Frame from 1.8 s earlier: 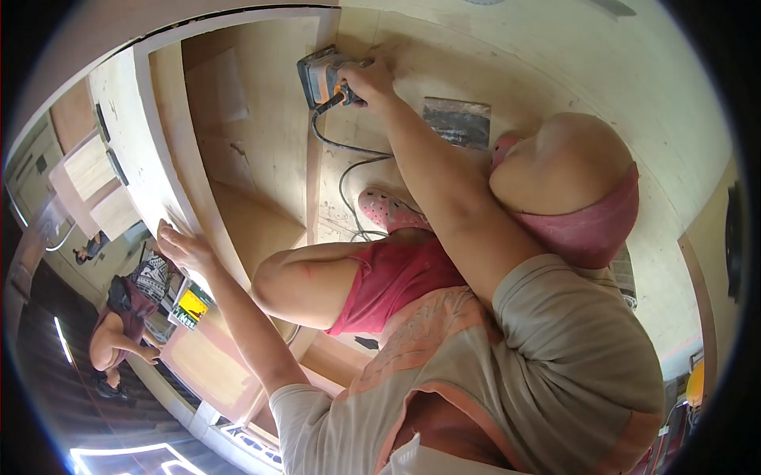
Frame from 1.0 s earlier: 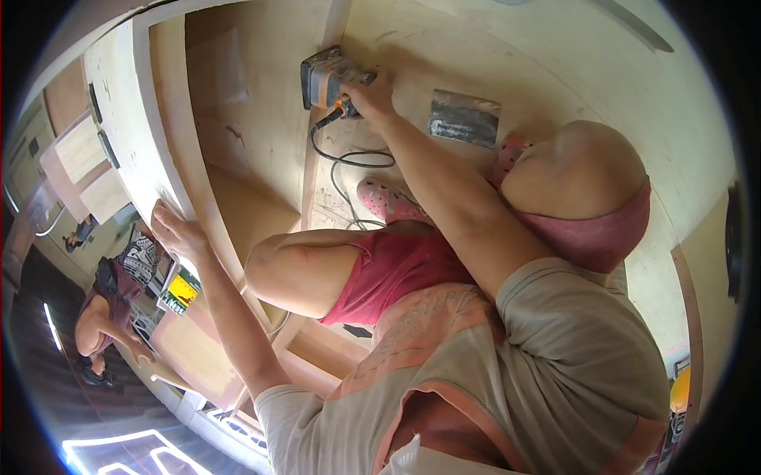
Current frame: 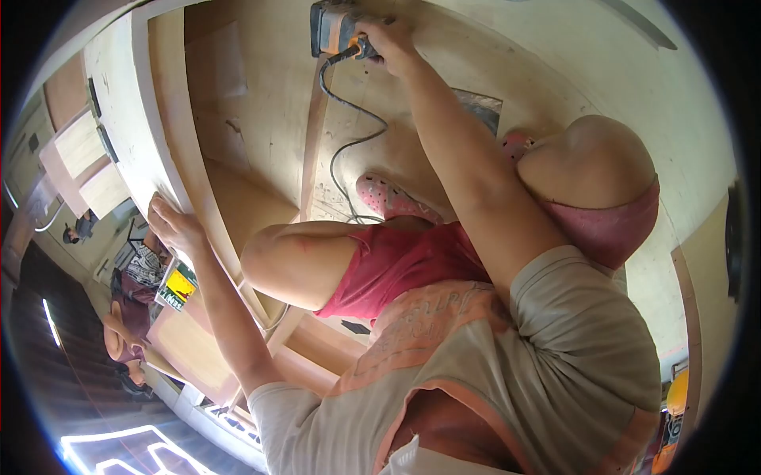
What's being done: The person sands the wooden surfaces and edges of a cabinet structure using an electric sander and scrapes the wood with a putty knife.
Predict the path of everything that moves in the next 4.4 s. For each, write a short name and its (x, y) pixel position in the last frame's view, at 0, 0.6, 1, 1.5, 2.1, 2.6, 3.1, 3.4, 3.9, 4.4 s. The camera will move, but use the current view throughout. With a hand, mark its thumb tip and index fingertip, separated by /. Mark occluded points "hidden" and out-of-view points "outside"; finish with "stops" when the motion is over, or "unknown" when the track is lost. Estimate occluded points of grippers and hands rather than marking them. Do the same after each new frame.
gray and orange electric sander: (341, 30) (345, 36) (333, 41) (336, 33) (328, 61) (375, 35) (367, 50) (358, 61) (334, 62) (352, 35)
left hand: (153, 204)/(158, 198) (172, 186)/(168, 184) (216, 221)/(181, 223) (244, 251)/(257, 236) (213, 277)/(213, 248) (236, 280)/(227, 258) (231, 313)/(220, 300) (214, 292)/(205, 281) (223, 229)/(169, 222) (210, 181)/(163, 179)
right hand: (353, 28)/(365, 29) (355, 28)/(357, 34) (348, 33)/(351, 37) (352, 27)/(355, 30) (343, 59)/(351, 53) (408, 44)/(406, 34) (391, 44)/(394, 43) (371, 55)/(374, 49) (347, 70)/(360, 44) (362, 55)/(389, 23)

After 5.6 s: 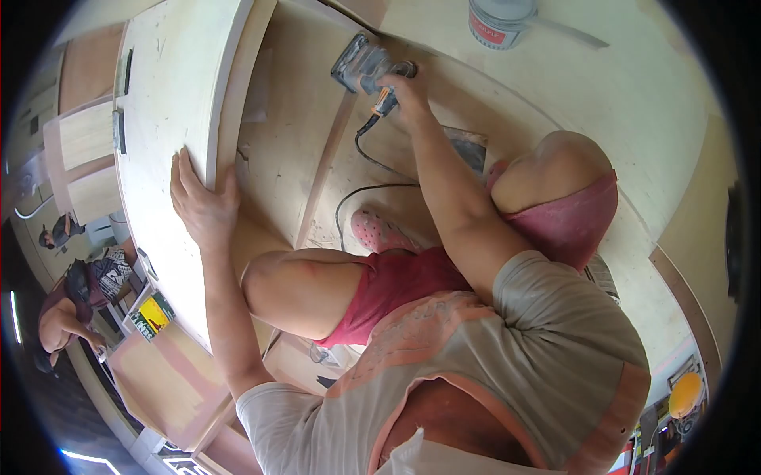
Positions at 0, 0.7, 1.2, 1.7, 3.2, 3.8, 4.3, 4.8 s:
gray and orange electric sander: (369, 70) (359, 38) outside (399, 4) outside outside hidden outside
right hand: (377, 81)/(401, 63) (376, 50)/(405, 26) outside (422, 3)/outside outside outside unknown

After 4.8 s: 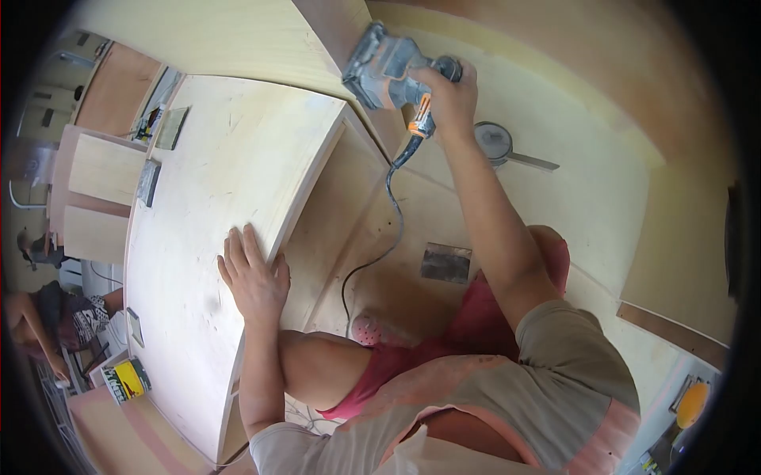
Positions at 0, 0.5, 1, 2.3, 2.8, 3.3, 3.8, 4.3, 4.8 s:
gray and orange electric sander: (394, 74) (376, 67) (401, 109) (372, 63) (372, 60) (372, 57) (369, 56) (383, 51) (397, 44)
flat metal putty scraper: (147, 182) (147, 182) (147, 182) (147, 182) (147, 182) (147, 182) (147, 182) (148, 185) (135, 203)
left hand: (275, 259)/(245, 225) (276, 256)/(245, 224) (352, 332)/(337, 288) (355, 468)/(343, 434) unknown
right hand: (415, 70)/(443, 57) (398, 77)/(440, 45) (423, 103)/(438, 99) (393, 77)/(431, 38) unknown

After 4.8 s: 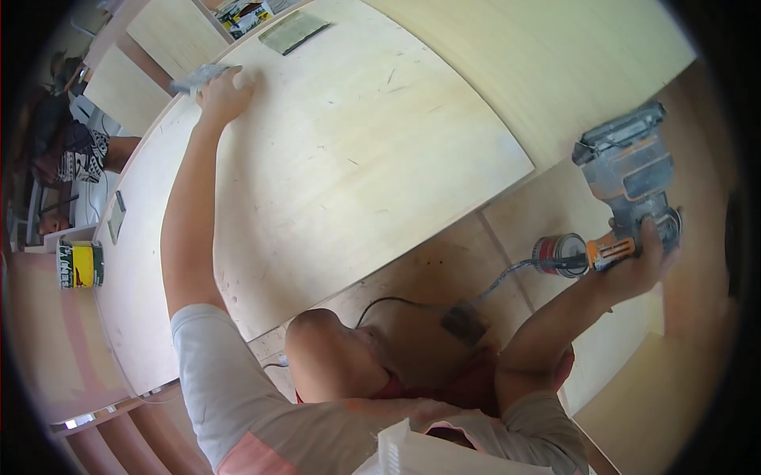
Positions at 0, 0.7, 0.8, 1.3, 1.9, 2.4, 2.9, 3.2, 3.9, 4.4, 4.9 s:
gray and orange electric sander: (630, 176) (599, 166) (600, 179) (534, 184) (590, 151) (607, 150) (603, 156) (598, 161) (577, 173) (681, 113) hidden
can with green lid: hidden hidden hidden hidden hidden (342, 468) outside (333, 469) (384, 420) hidden hidden
left hand: (246, 88)/(235, 71) (422, 287)/(448, 254) (416, 276)/(442, 242) (402, 247)/(409, 192) (278, 408)/(268, 413) (343, 426)/(339, 431) (325, 449)/(319, 454) (346, 430)/(338, 432) (303, 396)/(299, 382) (280, 292)/(246, 244) (312, 294)/(269, 234)
right hand: (646, 220)/(669, 208) (605, 187)/(631, 179) (598, 195)/(634, 185) (556, 195)/(560, 195) (613, 173)/(618, 166) (636, 166)/(626, 153) (635, 170)/(620, 151) (626, 187)/(610, 164) (592, 200)/(599, 192) (707, 154)/(713, 149) unknown

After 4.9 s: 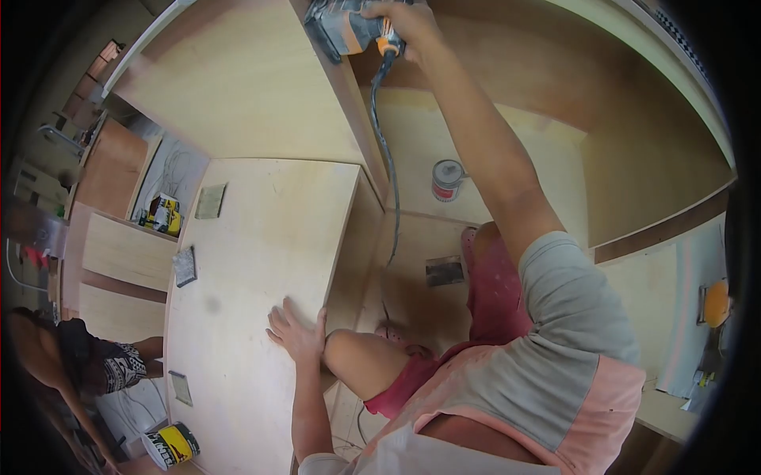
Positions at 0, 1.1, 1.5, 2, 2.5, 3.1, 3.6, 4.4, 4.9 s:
gray and orange electric sander: (348, 24) (348, 57) (344, 48) (326, 33) (310, 21) (364, 114) (343, 36) (339, 26) (349, 23)
right hand: (364, 12)/(375, 2) (359, 73)/(391, 23) (353, 62)/(389, 23) (348, 20)/(377, 2) outside (373, 113)/(402, 96) (356, 43)/(390, 5) (356, 38)/outside (360, 24)/outside

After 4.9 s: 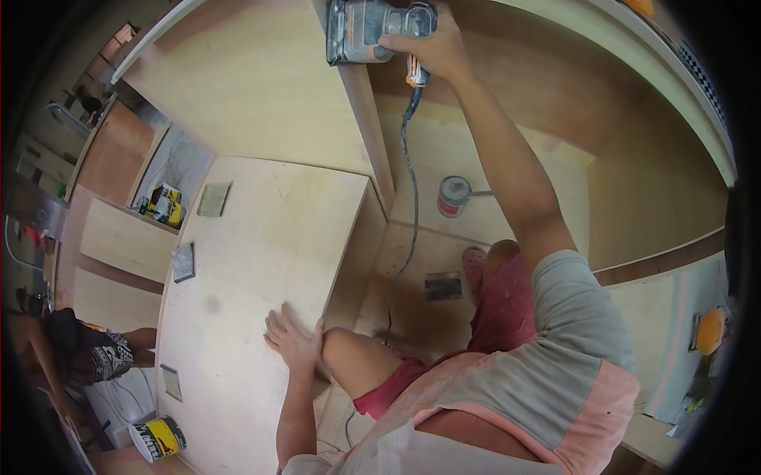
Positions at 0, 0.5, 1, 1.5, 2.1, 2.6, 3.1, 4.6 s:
gray and orange electric sander: (375, 32) (379, 99) (385, 122) (391, 156) (388, 154) (389, 157) (387, 154) (394, 170)
right hand: (387, 35)/outside (384, 109)/(419, 78) (397, 120)/(416, 111) (400, 145)/(406, 144) (400, 142)/(409, 137) (404, 146)/(405, 148) (407, 144)/(411, 141) (412, 158)/(422, 161)

